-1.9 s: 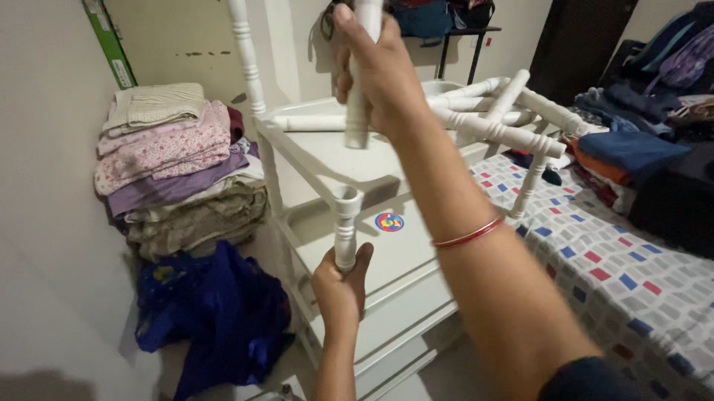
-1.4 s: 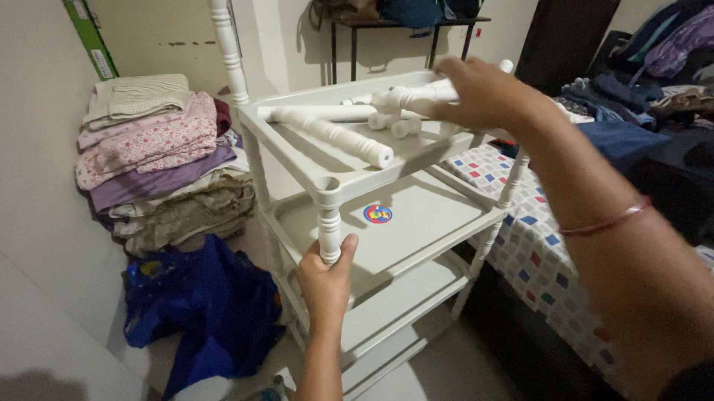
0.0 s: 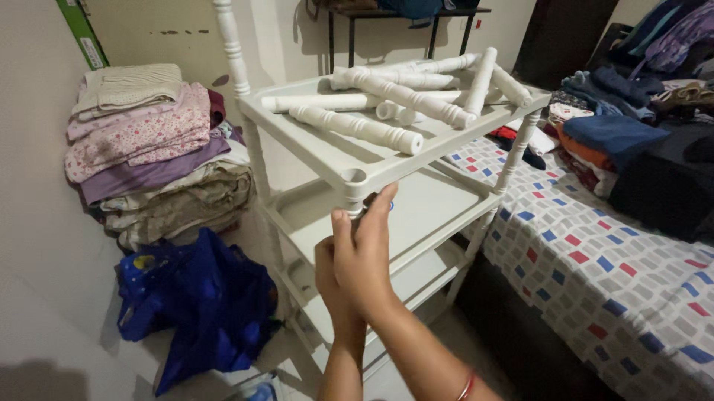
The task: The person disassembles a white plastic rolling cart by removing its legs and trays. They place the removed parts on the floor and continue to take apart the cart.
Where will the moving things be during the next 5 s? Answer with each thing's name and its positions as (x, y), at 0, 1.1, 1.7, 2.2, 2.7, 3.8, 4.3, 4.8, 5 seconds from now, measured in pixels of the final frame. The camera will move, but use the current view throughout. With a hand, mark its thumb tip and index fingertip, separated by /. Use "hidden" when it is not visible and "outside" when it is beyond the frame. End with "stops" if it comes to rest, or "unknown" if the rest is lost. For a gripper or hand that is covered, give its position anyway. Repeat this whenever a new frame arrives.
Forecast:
white plastic rolling cart: (385, 239) (355, 269) (373, 259) (383, 260) (373, 246) (386, 235) (381, 242) (374, 253) (376, 257)
white plastic tray: (385, 123) (373, 142) (389, 121) (390, 117) (369, 114) (373, 106) (379, 107) stops
white ridged plastic leg: (231, 47) (231, 47) (231, 47) (355, 51) (392, 64) (354, 31) (331, 109) stops
left hand: (357, 248)/(347, 247) (246, 188)/(233, 173) (319, 195)/(300, 190) (352, 195)/(335, 189) (382, 205)/(373, 208) (381, 201)/(373, 197) (381, 203)/(369, 201) (379, 201)/(364, 203) (378, 198)/(367, 203)
right hand: (337, 210)/(394, 175) (413, 248)/(469, 181) (501, 175)/(552, 136) (324, 47)/(342, 36) (367, 59)/(370, 88) (343, 41)/(350, 3) (421, 82)/(427, 53) (411, 139)/(396, 146) (398, 138)/(391, 145)

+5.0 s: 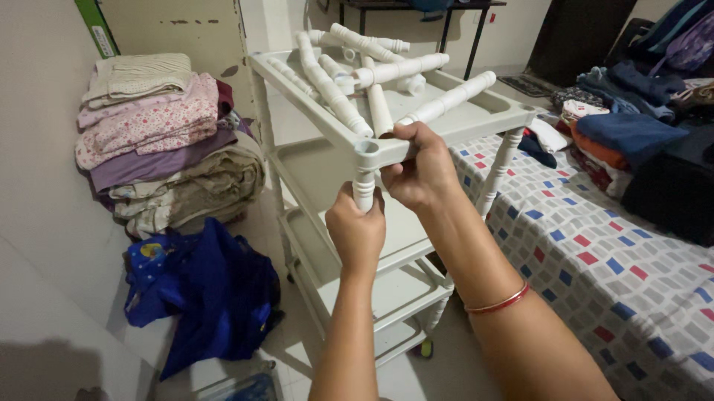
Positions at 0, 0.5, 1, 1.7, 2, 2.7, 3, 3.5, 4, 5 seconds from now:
white plastic rolling cart: (374, 245) (375, 249) (372, 250) (387, 244) (393, 246) (356, 253) (359, 254) (360, 251) (355, 252) (397, 250)
white plastic tray: (385, 98) (386, 99) (388, 102) (401, 101) (404, 102) (351, 103) (357, 105) (348, 105) (350, 106) (420, 110)
left hand: (377, 186)/(367, 190) (389, 215)/(375, 210) (378, 186)/(365, 187) (364, 194)/(358, 200) (353, 190)/(348, 199) (446, 177)/(424, 137) (446, 185)/(400, 159) (459, 180)/(403, 153) (463, 174)/(401, 140) (383, 193)/(361, 154)
right hand: (401, 126)/(392, 132) (400, 123)/(394, 131) (399, 123)/(392, 130) (449, 173)/(470, 153) (514, 156)/(515, 146) (422, 194)/(410, 189) (400, 214)/(406, 215) (408, 190)/(420, 182) (394, 198)/(393, 202) (422, 204)/(446, 182)

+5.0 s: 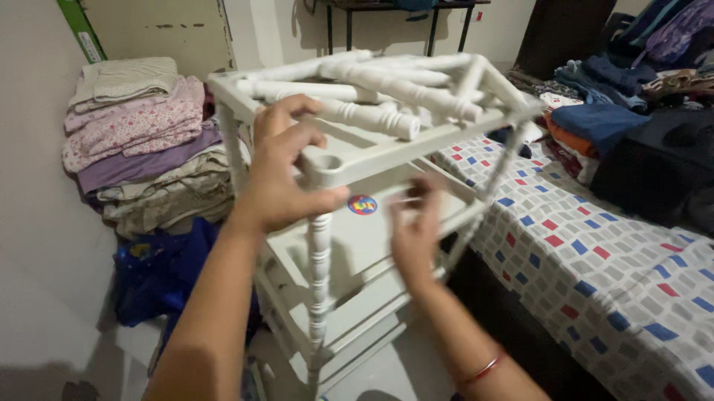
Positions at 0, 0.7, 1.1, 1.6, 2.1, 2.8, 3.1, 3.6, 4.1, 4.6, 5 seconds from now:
white plastic rolling cart: (357, 251) (364, 244) (337, 247) (340, 256) (336, 253) (327, 247) (329, 249) (334, 253) (346, 256) (362, 247) (367, 262)
white plastic tray: (374, 111) (363, 102) (333, 106) (328, 112) (311, 104) (306, 103) (308, 115) (329, 120) (345, 115) (373, 101) (345, 107)
left hand: (341, 195)/(318, 156) (207, 131)/(185, 79) (517, 182)/(554, 135) (446, 127)/(435, 104) (397, 130)/(394, 114) (364, 140)/(365, 124) (328, 153)/(330, 137) (280, 158)/(287, 127) (247, 113)/(249, 106) (327, 83)/(328, 77) (430, 172)/(398, 142)
right hand: (391, 203)/(414, 180) (548, 140)/(542, 141) (514, 155)/(508, 145) (501, 177)/(490, 185) (439, 156)/(449, 159) (449, 184)/(444, 169) (487, 109)/(461, 105) (497, 120)/(469, 123) (503, 141)/(478, 149) (475, 156)/(474, 161) (423, 186)/(430, 183)

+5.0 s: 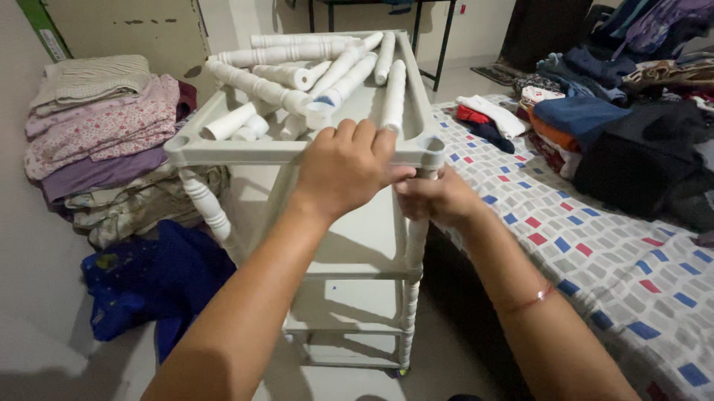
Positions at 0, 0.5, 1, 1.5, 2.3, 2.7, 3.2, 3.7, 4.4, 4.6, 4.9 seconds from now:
white plastic rolling cart: (346, 267) (339, 270) (340, 269) (315, 257) (281, 253) (257, 269) (293, 249) (306, 242) (329, 254) (337, 259) (339, 259)
white plastic tray: (318, 106) (315, 106) (320, 84) (278, 96) (249, 108) (267, 128) (287, 107) (319, 99) (313, 108) stops
left hand: (408, 173)/(374, 143) (418, 172)/(379, 144) (432, 135)/(388, 109) (296, 146)/(305, 128) (247, 169)/(268, 156) (373, 278)/(298, 244) (254, 262)/(216, 221) (251, 187)/(226, 146) (329, 150)/(315, 124) (301, 148)/(302, 132) (305, 156)/(304, 135)
right hand: (401, 187)/(408, 184) (414, 171)/(423, 166) (393, 172)/(405, 178) (376, 208)/(355, 198) (352, 84)/(351, 62) (361, 94)/(362, 75) (380, 114)/(383, 96) (369, 129)/(373, 111) (466, 171)/(456, 165) (440, 175)/(444, 185) (445, 164)/(450, 179)

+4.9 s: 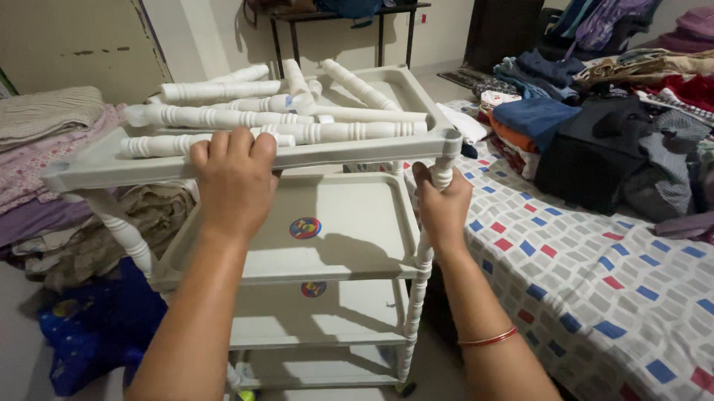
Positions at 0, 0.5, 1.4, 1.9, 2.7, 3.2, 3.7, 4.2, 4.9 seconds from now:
white plastic rolling cart: (312, 278) (307, 284) (307, 277) (304, 268) (267, 337) stops
white plastic tray: (273, 125) (267, 125) (228, 91) (214, 63) (118, 248) (49, 390) outside outside outside
left hand: (270, 173)/(266, 152) (262, 169)/(261, 153) (226, 117)/(237, 110) (180, 96)/(195, 85) (61, 290)/(61, 293) outside outside outside outside
right hand: (415, 167)/(422, 181) (409, 181)/(411, 183) (399, 176)/(410, 171) (397, 150)/(409, 155) (373, 155)/(349, 142) (257, 280)/(248, 254) outside/(268, 381) outside outside

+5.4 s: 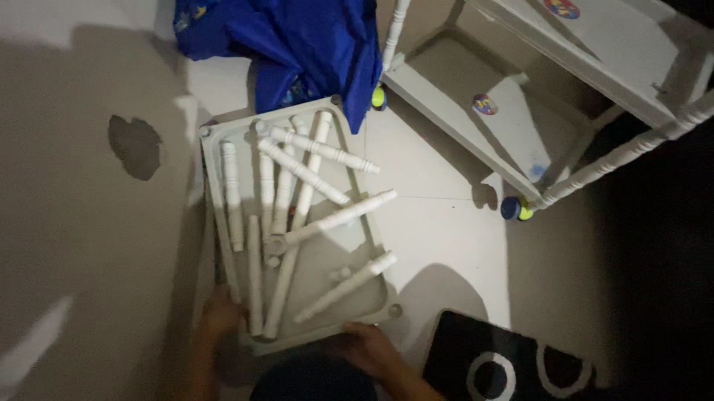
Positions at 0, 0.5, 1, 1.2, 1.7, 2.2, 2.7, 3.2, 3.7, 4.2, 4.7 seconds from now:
white plastic rolling cart: (530, 67) (530, 67) (548, 53) (548, 56) (554, 66) (555, 55) (543, 100) (586, 126) (573, 127) (565, 131) (550, 102)
white plastic tray: (296, 228) (297, 226) (370, 224) stops
blue and green caster wheel: (379, 98) (379, 98) (379, 98) (379, 98) (379, 98) (379, 98) (379, 98) (379, 98) (432, 273) (450, 250) (453, 263)
left hand: (241, 289)/(235, 286) (229, 287)/(215, 287) (265, 235)/(253, 228) (345, 205)/(341, 184) (440, 215)/(442, 198) (423, 11)/outside (467, 21)/(452, 10) (494, 188)/(504, 165) (414, 264)/(413, 263) (455, 255)/(450, 231) (498, 206)/(444, 166)
right hand: (347, 324)/(327, 323) (422, 275)/(416, 259) (610, 163)/(632, 135) (608, 150)/(623, 135) (590, 169)/(616, 155) (610, 185)/(629, 168) (572, 205)/(604, 183) (438, 214)/(441, 206) (473, 263)/(473, 260) (467, 254)/(469, 250) (468, 237)/(465, 223)

